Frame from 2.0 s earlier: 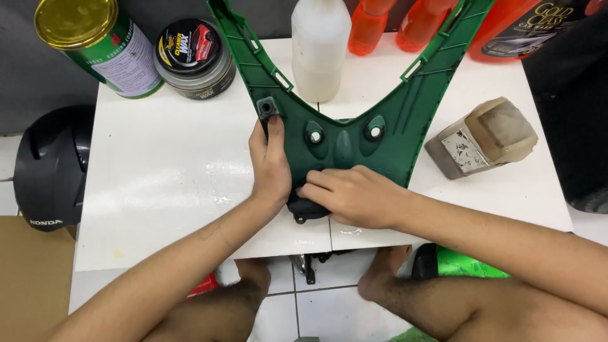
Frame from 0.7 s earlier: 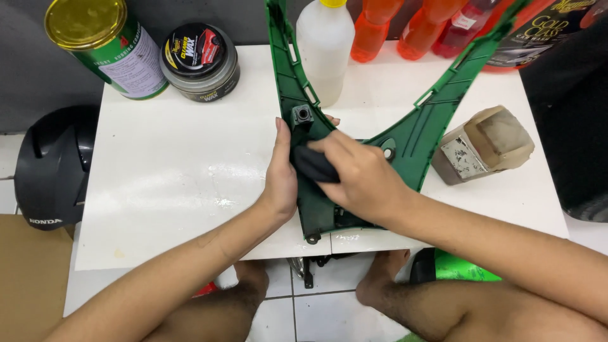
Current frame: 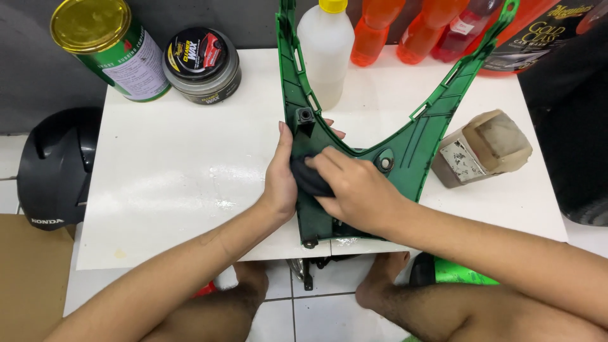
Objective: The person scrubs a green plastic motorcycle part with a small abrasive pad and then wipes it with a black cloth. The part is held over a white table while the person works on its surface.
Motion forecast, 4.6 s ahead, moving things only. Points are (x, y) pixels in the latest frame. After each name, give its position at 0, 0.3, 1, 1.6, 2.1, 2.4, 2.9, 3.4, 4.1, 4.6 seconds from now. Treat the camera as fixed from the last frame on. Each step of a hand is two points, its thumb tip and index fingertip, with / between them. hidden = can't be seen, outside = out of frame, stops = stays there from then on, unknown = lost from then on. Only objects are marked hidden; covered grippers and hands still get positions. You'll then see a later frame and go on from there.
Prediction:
green V-shaped plastic motorcycle panel: (361, 161) (349, 164) (349, 189) (352, 193) (354, 176) (349, 175) (340, 171) (327, 179) (312, 204) (313, 207)
black cloth: (310, 177) (314, 208) (345, 171) (343, 169) (387, 151) (376, 182) (396, 149) (375, 178) (369, 201) (363, 191)
left hand: (278, 122)/(330, 121) (278, 120)/(319, 115) (283, 121)/(335, 130) (291, 122)/(338, 133) (336, 160)/(326, 130) (327, 158)/(320, 129) (320, 155)/(313, 124) (310, 158)/(306, 130) (275, 148)/(290, 157) (271, 159)/(290, 162)
right hand: (314, 187)/(312, 170) (324, 219)/(319, 200) (349, 178)/(344, 163) (349, 178)/(340, 160) (389, 166)/(392, 147) (382, 194)/(374, 173) (395, 160)/(399, 141) (378, 188)/(373, 165) (371, 209)/(363, 189) (369, 198)/(358, 180)

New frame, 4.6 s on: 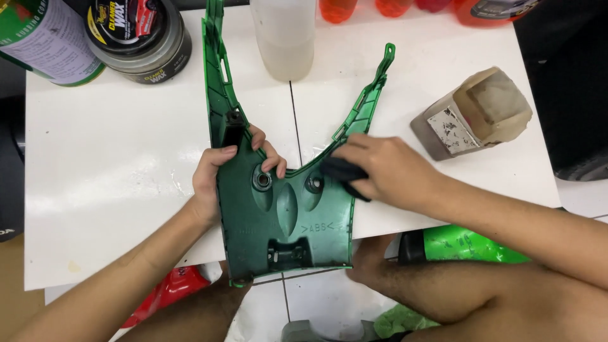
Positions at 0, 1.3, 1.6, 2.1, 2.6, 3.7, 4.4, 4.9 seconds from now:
green V-shaped plastic motorcycle panel: (287, 198) (284, 200) (284, 201) (285, 204) (285, 204) (279, 218) stops
black cloth: (344, 172) (359, 176) (362, 163) (322, 182) (310, 185) (379, 163) (370, 173) (362, 175)
left hand: (232, 148)/(257, 147) (232, 152)/(257, 150) (232, 152)/(257, 151) (236, 153)/(261, 153) (236, 156)/(260, 154) (225, 163)/(256, 160) stops
right hand: (350, 180)/(338, 161) (366, 191)/(350, 164) (369, 178)/(359, 150) (325, 193)/(317, 175) (312, 197)/(307, 179) (380, 169)/(367, 153) (365, 178)/(360, 164) (356, 176)/(354, 168)

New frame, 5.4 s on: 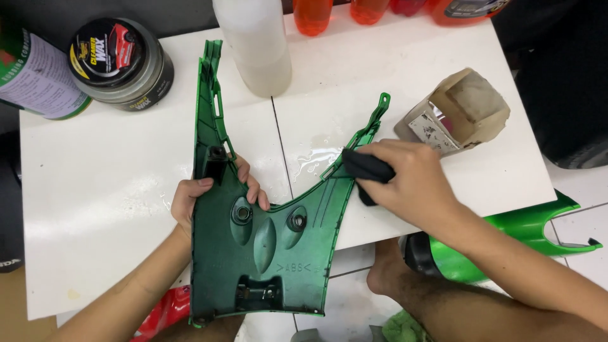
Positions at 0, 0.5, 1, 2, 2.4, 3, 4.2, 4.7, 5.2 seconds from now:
green V-shaped plastic motorcycle panel: (266, 231) (265, 231) (263, 231) (262, 233) (263, 231) (261, 230) (264, 233) (266, 228) (272, 215)
black cloth: (367, 168) (357, 175) (362, 175) (356, 184) (362, 181) (364, 171) (368, 163) (358, 166) (339, 200)
right hand: (360, 173)/(354, 158) (352, 179)/(347, 167) (356, 180)/(351, 165) (347, 191)/(342, 176) (356, 192)/(348, 174) (358, 178)/(352, 158) (367, 172)/(361, 149) (358, 175)/(354, 149) (353, 211)/(332, 193)

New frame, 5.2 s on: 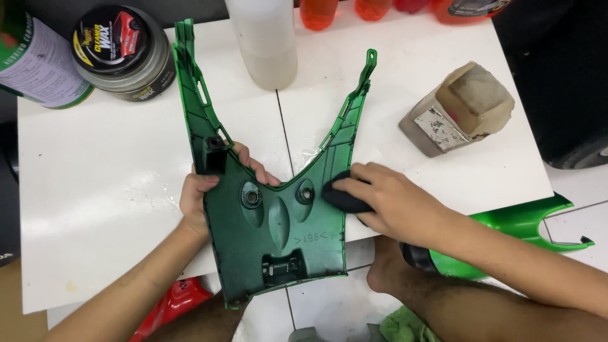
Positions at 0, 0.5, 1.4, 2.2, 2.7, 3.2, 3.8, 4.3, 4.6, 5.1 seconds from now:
green V-shaped plastic motorcycle panel: (277, 209) (279, 209) (283, 183) (286, 183) (289, 191) (288, 189) (301, 182) (301, 188) (303, 171) (304, 168)
black cloth: (344, 195) (348, 168) (354, 180) (352, 178) (354, 187) (359, 162) (353, 158) (355, 164) (333, 155) (331, 151)
left hand: (217, 179)/(247, 165) (219, 184)/(250, 163) (214, 162)/(246, 134) (228, 146)/(259, 131) (234, 151)/(267, 137) (234, 151)/(268, 137) (247, 164)/(276, 134) (261, 163)/(261, 146) (263, 145)/(259, 139) (253, 132)/(253, 129)
right hand: (358, 206)/(337, 188) (364, 184)/(345, 159) (357, 199)/(344, 170) (356, 184)/(339, 172) (362, 188)/(339, 187) (369, 168)/(349, 160) (371, 171)/(347, 156) (364, 174)/(345, 154) (337, 162)/(327, 139) (337, 164)/(328, 137)

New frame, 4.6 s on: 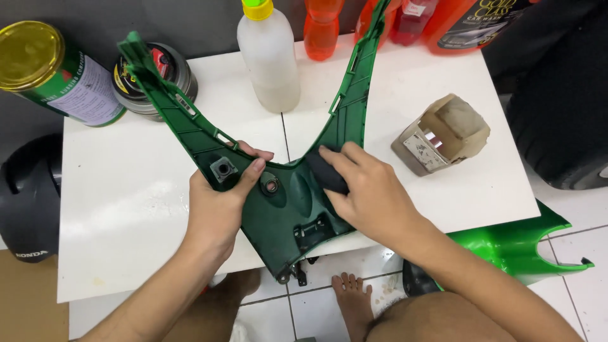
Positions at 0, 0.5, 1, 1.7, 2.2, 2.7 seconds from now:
black cloth: (326, 171) (325, 167) (303, 200) (311, 190) (307, 206) (320, 209)
left hand: (263, 162)/(260, 157) (256, 150)/(256, 147) (255, 150)/(255, 148) (266, 143)/(270, 146) (266, 140)/(268, 142) (264, 139)/(266, 143)
right hand: (329, 177)/(320, 157) (330, 178)/(322, 155) (309, 205)/(296, 187) (316, 194)/(309, 170) (319, 211)/(305, 201) (327, 209)/(315, 203)

